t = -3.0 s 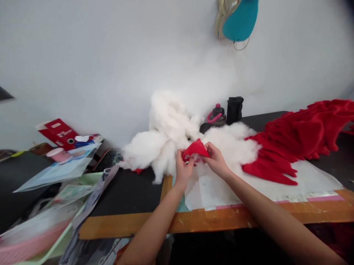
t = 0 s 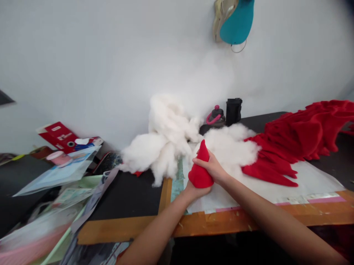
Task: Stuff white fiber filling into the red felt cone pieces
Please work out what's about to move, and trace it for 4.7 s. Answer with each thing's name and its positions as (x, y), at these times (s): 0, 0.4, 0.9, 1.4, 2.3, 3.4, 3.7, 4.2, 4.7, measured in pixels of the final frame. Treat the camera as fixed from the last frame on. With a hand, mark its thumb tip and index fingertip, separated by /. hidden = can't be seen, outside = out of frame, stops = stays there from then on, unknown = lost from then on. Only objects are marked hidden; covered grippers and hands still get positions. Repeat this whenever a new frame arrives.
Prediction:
red felt cone: (201, 169) (207, 162) (205, 157) (205, 159) (204, 154) (207, 150) (202, 151) (198, 148) (198, 149)
left hand: (210, 169)/(208, 171) (208, 177)/(210, 183) (208, 165)/(193, 151) (206, 163)/(200, 156) (197, 158)/(197, 153) (209, 165)/(207, 154) (202, 159)/(204, 159) (193, 155)/(201, 155) (203, 162)/(195, 154)
right hand: (195, 158)/(198, 154) (217, 138)/(213, 147) (218, 139)/(212, 141) (207, 144)/(203, 152) (194, 161)/(202, 141) (200, 152)/(204, 146) (212, 141)/(204, 140) (200, 159)/(201, 136) (205, 157)/(199, 141)

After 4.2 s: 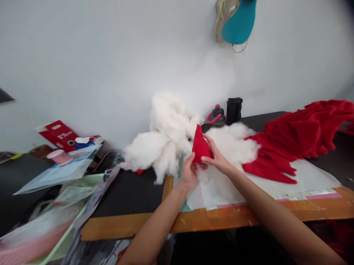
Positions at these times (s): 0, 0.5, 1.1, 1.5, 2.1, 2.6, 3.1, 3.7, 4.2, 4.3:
red felt cone: (200, 146) (200, 147) (191, 148) (198, 150) (200, 154) (201, 155) (208, 157) (213, 155) (208, 158) (211, 155)
left hand: (195, 153)/(203, 153) (205, 160)/(197, 152) (199, 156)/(187, 149) (199, 162)/(198, 158) (201, 164)/(198, 160) (198, 165)/(196, 163) (201, 169)/(203, 161) (217, 173)/(213, 165) stops
right hand: (202, 157)/(202, 135) (206, 155)/(201, 139) (202, 154)/(197, 146) (205, 158)/(200, 142) (209, 158)/(204, 150) (209, 157)/(205, 146) (208, 147)/(202, 142) (217, 139)/(214, 144) (205, 152)/(203, 148) (212, 143)/(210, 145)

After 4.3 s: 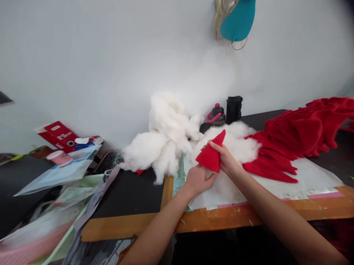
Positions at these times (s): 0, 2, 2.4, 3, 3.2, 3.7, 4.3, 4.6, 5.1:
red felt cone: hidden hidden hidden (268, 154) (243, 142) (207, 145) (211, 153) (207, 154) (200, 155)
small tuft of white fiber: hidden hidden hidden hidden (197, 154) (200, 156) (218, 145) (215, 148) (208, 155)
left hand: (216, 174)/(214, 165) (227, 181)/(232, 172) (221, 177)/(226, 169) (205, 161)/(203, 151) (200, 160)/(195, 149) (204, 159)/(201, 154) (211, 165)/(203, 155) (207, 162)/(207, 166) (199, 156)/(201, 160)

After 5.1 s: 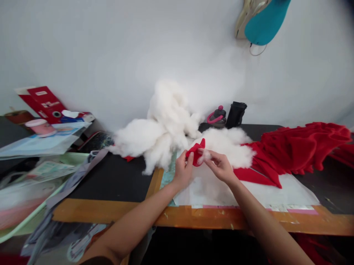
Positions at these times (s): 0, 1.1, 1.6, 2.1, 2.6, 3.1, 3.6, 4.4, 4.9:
red felt cone: (196, 152) (204, 163) (199, 157) (206, 165) (203, 158) (208, 166) (202, 161) (207, 167) (203, 166)
left hand: (194, 154)/(195, 158) (216, 182)/(206, 188) (205, 164)/(202, 172) (218, 186)/(209, 191) (209, 169)/(201, 161) (207, 180)/(210, 176) (197, 164)/(198, 159) (206, 176)/(207, 171) (199, 174)/(202, 165)
right hand: (203, 161)/(197, 157) (209, 160)/(204, 158) (206, 159)/(207, 157) (209, 163)/(208, 163) (207, 162)/(206, 158) (212, 162)/(216, 163) (205, 157)/(204, 154) (205, 162)/(203, 156) (207, 166)/(205, 162)

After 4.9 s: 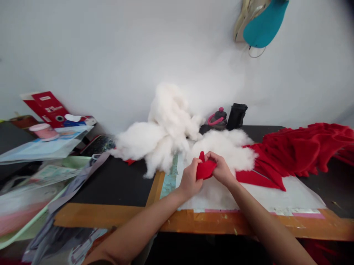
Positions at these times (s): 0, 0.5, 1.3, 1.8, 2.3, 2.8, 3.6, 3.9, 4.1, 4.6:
left hand: (201, 177)/(204, 168) (202, 169)/(201, 166) (202, 168)/(201, 165) (207, 181)/(205, 172) (202, 171)/(201, 166) (205, 179)/(204, 182) (208, 183)/(205, 182) (206, 178)/(204, 178) (206, 180)/(204, 180) (213, 174)/(204, 178)
right hand: (208, 168)/(207, 164) (207, 168)/(209, 163) (206, 169)/(203, 161) (210, 165)/(213, 163) (209, 169)/(203, 158) (205, 166)/(205, 163) (203, 165)/(204, 161) (206, 166)/(201, 160) (205, 165)/(203, 160) (204, 168)/(207, 164)

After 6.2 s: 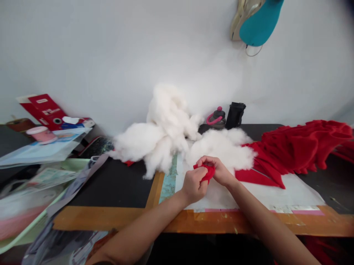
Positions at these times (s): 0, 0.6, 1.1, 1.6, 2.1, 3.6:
red felt cone: (206, 172) (204, 164) (181, 151) (182, 150) (173, 168) (173, 168)
clump of white fiber filling: (223, 148) (223, 148) (223, 148) (214, 155) (213, 157) (200, 149)
left hand: (204, 179)/(202, 183) (195, 168)/(197, 169) (178, 153)/(176, 150) (189, 157)/(180, 144) (196, 165)/(196, 158) (172, 149)/(166, 143)
right hand: (203, 173)/(201, 168) (204, 161)/(206, 157) (196, 176)/(193, 165) (212, 155)/(212, 150) (200, 179)/(199, 154) (228, 150)/(233, 143)

